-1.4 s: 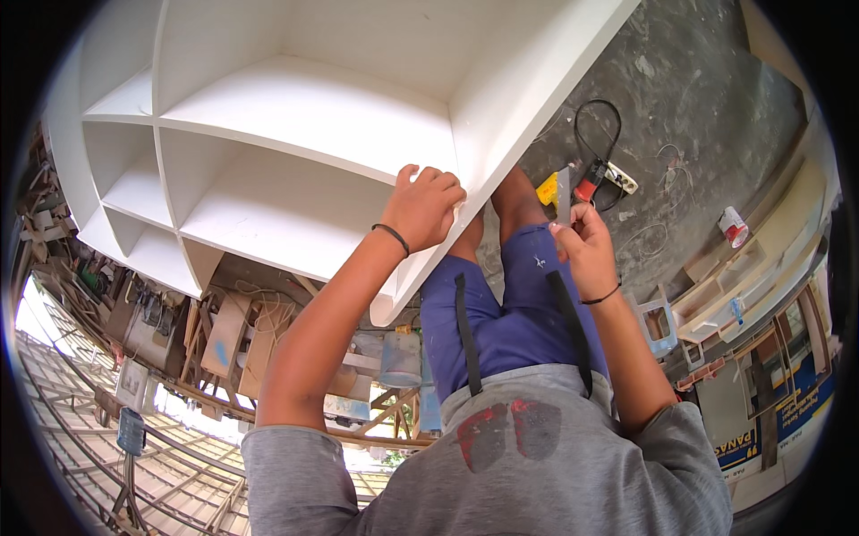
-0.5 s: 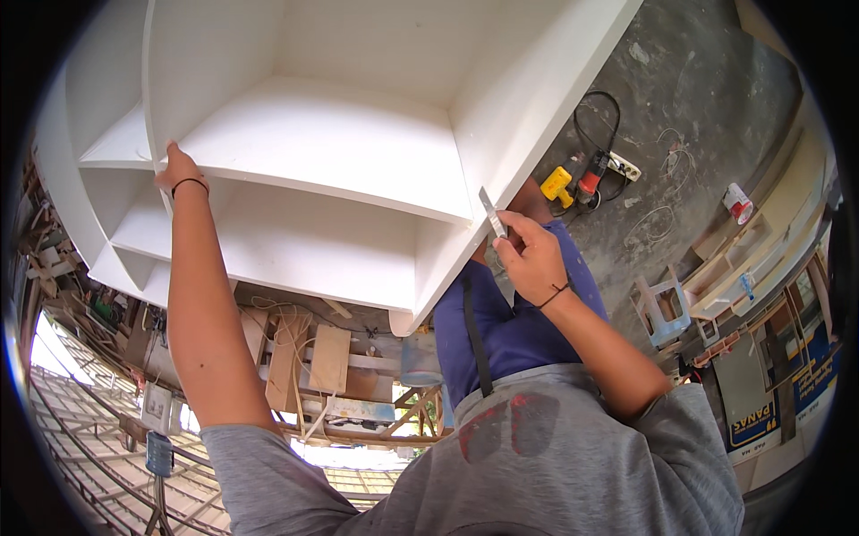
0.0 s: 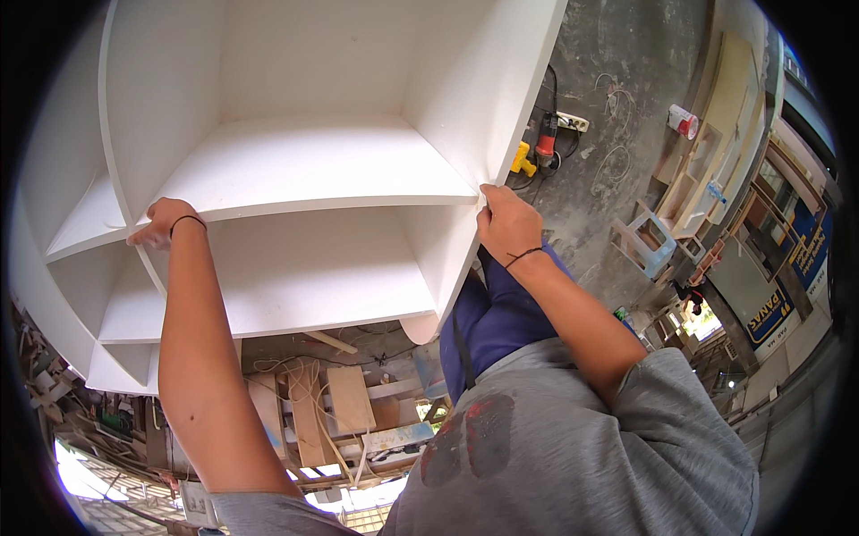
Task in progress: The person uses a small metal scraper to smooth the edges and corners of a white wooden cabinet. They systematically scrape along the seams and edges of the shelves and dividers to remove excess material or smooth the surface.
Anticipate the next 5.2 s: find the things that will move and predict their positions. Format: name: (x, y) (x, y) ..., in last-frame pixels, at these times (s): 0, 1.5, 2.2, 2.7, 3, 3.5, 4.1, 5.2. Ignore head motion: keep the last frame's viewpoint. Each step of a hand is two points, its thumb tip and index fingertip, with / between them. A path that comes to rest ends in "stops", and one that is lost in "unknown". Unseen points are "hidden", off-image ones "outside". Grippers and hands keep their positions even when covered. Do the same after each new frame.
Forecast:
small metal scraper blade: (483, 196) (470, 193) (459, 193) (476, 196) (482, 197) (491, 182) (451, 182) (297, 112)
left hand: (151, 211)/(137, 236) (158, 207)/(138, 239) (158, 208)/(137, 239) (158, 207)/(138, 236) (158, 209)/(137, 237) (158, 207)/(138, 238) (157, 203)/(138, 237) (293, 304)/(286, 336)
right hand: (487, 208)/(485, 191) (474, 211)/(465, 201) (479, 209)/(465, 199) (485, 209)/(480, 195) (494, 215)/(493, 203) (498, 205)/(495, 193) (459, 207)/(461, 192) (312, 121)/(301, 111)

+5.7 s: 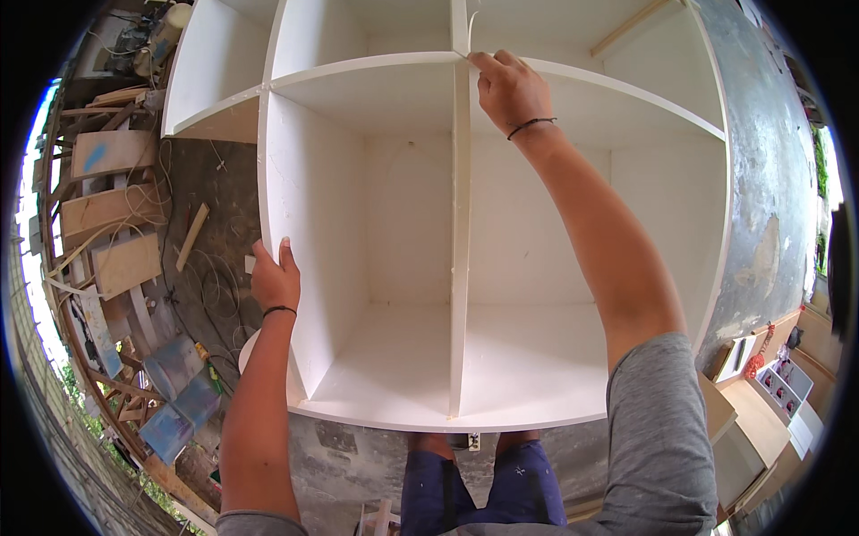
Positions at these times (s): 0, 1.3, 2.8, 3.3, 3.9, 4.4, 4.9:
small metal scraper blade: (468, 59) (460, 58) (469, 117) (452, 341) (459, 334) (448, 185) (455, 103)
left hand: (284, 242)/(266, 243) (285, 242)/(266, 243) (281, 236)/(252, 238) (278, 238)/(250, 241) (277, 238)/(245, 242) stops
right hand: (492, 75)/(472, 63) (482, 69)/(461, 58) (479, 133)/(462, 118) (475, 322)/(460, 329) (474, 325)/(466, 334) (466, 198)/(451, 190) (468, 125)/(459, 112)

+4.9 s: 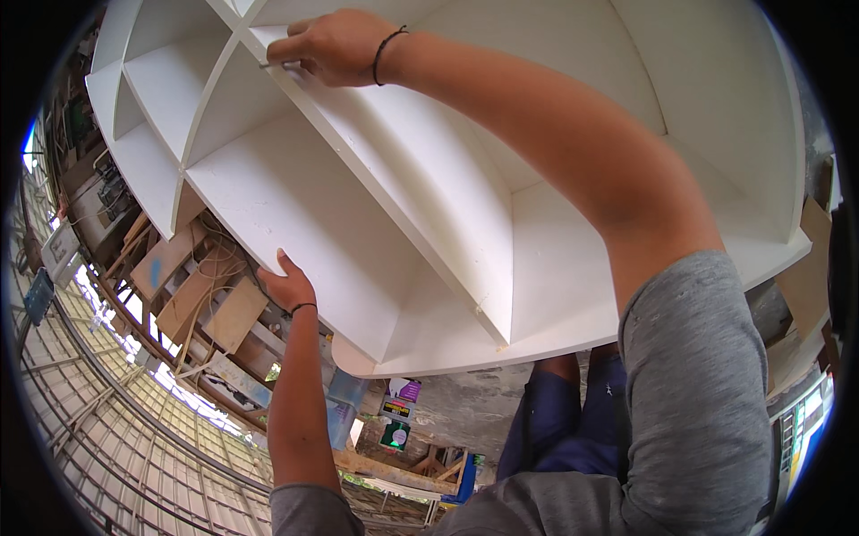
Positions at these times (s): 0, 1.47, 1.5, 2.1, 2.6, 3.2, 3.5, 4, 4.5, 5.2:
small metal scraper blade: (272, 64) (468, 326) (456, 302) (398, 205) (478, 297) (676, 238) (686, 254) (332, 11) (269, 27) (261, 30)
left hand: (278, 250)/(264, 266) (279, 251)/(264, 266) (280, 250)/(265, 265) (279, 245)/(265, 260) (298, 248)/(261, 251) (284, 48)/(251, 46) (252, 37)/(238, 35) (377, 139)/(371, 161) (386, 138)/(379, 156) (380, 141)/(377, 165)
right hand: (306, 64)/(285, 66) (482, 297)/(454, 308) (483, 292)/(455, 304) (426, 202)/(390, 212) (510, 296)/(476, 300) (669, 248)/(667, 231) (679, 261)/(677, 247) (348, 16)/(322, 11) (284, 24)/(264, 27) (285, 28)/(264, 27)

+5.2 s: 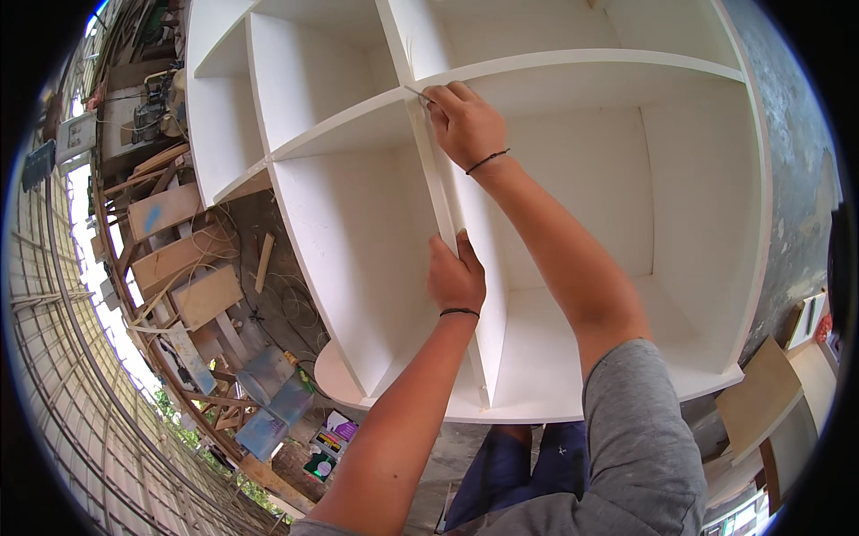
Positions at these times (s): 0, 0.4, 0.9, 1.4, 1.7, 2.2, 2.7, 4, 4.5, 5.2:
small metal scraper blade: (420, 95) (421, 96) (423, 99) (446, 138) (430, 79) (425, 89) (489, 145) (432, 158) (421, 108) (415, 98)
left hand: (462, 232)/(448, 246) (463, 232)/(448, 243) (464, 233)/(447, 242) (462, 234)/(445, 240) (473, 231)/(457, 235) (481, 230)/(465, 237) (480, 230)/(465, 238) (455, 237)/(435, 243) (457, 239)/(441, 249) (457, 237)/(441, 249)
right hand: (438, 107)/(425, 96) (435, 105)/(417, 96) (440, 110)/(418, 92) (464, 150)/(447, 141) (436, 86)/(426, 75) (436, 88)/(422, 86) (487, 144)/(480, 137) (455, 163)/(434, 158) (434, 121)/(417, 109) (429, 107)/(412, 93)

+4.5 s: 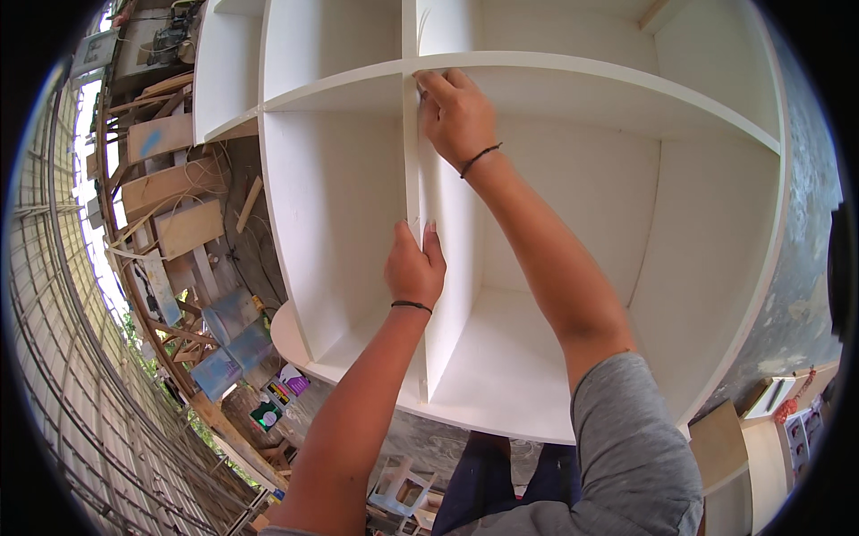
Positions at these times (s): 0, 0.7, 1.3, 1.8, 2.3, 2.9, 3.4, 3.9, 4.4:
small metal scraper blade: (420, 86) (416, 74) (423, 95) (421, 106) (416, 154) (414, 199) (414, 160) (404, 117) (413, 215)
right hand: (431, 103)/(416, 87) (430, 86)/(415, 69) (433, 103)/(420, 92) (433, 117)/(418, 103) (436, 161)/(416, 157) (436, 202)/(418, 199) (431, 175)/(420, 167) (431, 125)/(410, 119) (435, 208)/(417, 201)

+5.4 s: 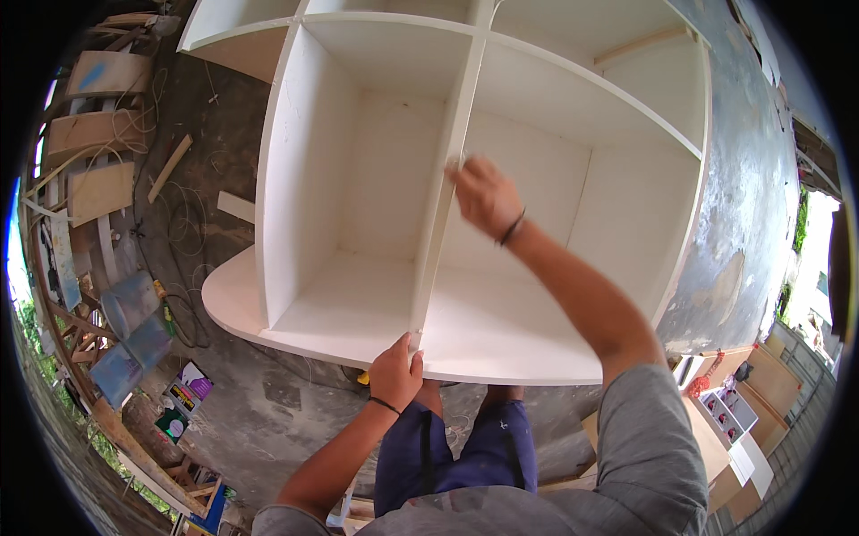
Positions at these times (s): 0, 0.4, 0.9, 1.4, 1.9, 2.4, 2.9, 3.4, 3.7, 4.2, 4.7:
small metal scraper blade: (454, 172) (550, 254) (632, 320) (613, 323) (605, 317) (604, 315) (608, 324) (689, 319) (696, 287) (662, 164) (658, 168)
left hand: (418, 356)/(407, 336) (451, 244)/(435, 225) (472, 68)/(457, 69) (422, 238)/(406, 208) (531, 387)/(529, 372) (561, 381)/(557, 377) (522, 349)/(502, 352) (520, 351)/(504, 350) (521, 353)/(506, 353) (524, 359)/(500, 376) (498, 362)/(488, 375)
right hand: (463, 187)/(449, 175) (550, 262)/(549, 246) (634, 323)/(633, 313) (617, 327)/(614, 321) (609, 323)/(606, 318) (607, 323)/(605, 319) (610, 327)/(609, 323) (696, 310)/(696, 304) (695, 285)/(692, 278) (673, 167)/(665, 163) (670, 169)/(664, 164)

